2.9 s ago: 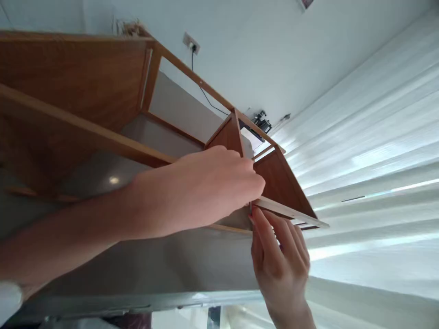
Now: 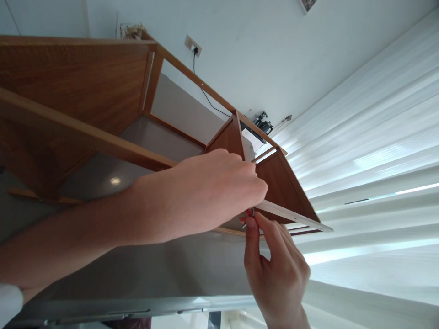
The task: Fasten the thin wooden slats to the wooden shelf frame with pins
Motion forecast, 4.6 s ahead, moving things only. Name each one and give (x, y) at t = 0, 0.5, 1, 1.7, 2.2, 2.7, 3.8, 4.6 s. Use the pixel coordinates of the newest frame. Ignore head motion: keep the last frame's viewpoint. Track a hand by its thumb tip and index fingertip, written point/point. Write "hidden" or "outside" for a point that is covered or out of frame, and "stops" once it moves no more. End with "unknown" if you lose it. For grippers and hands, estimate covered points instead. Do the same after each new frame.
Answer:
left hand: (252, 195)/(243, 196) (252, 196)/(248, 199) (250, 198)/(248, 201) (240, 194)/(237, 206) unknown
right hand: (252, 222)/(249, 216) (256, 224)/(252, 216) (268, 226)/(258, 215) (249, 224)/(250, 221) (265, 232)/(260, 214) (271, 229)/(259, 214) (254, 226)/(253, 218) (254, 223)/(250, 218)

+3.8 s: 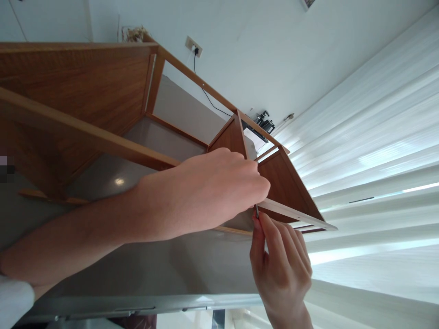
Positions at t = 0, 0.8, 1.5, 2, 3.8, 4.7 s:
right hand: (257, 224)/(256, 216) (257, 222)/(252, 216) (271, 225)/(261, 211) (251, 221)/(252, 216) (269, 225)/(258, 210) (252, 223)/(250, 217)

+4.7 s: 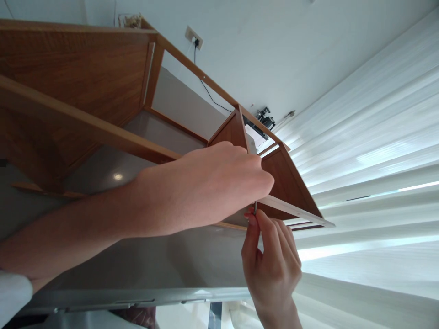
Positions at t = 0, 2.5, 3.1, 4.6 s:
left hand: (252, 190)/(247, 195) (256, 186)/(256, 191) (259, 189)/(249, 191) (262, 183)/(254, 189)
right hand: (253, 220)/(251, 214) (262, 218)/(255, 213) (256, 222)/(255, 214) (263, 220)/(260, 209)

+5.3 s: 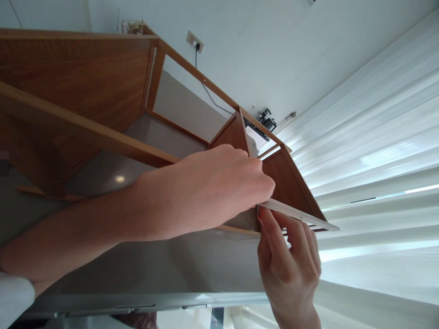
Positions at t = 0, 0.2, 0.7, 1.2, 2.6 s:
right hand: (268, 223)/(261, 210) (277, 226)/(265, 210) (271, 223)/(262, 210) (258, 219)/(256, 211) (271, 223)/(263, 209)

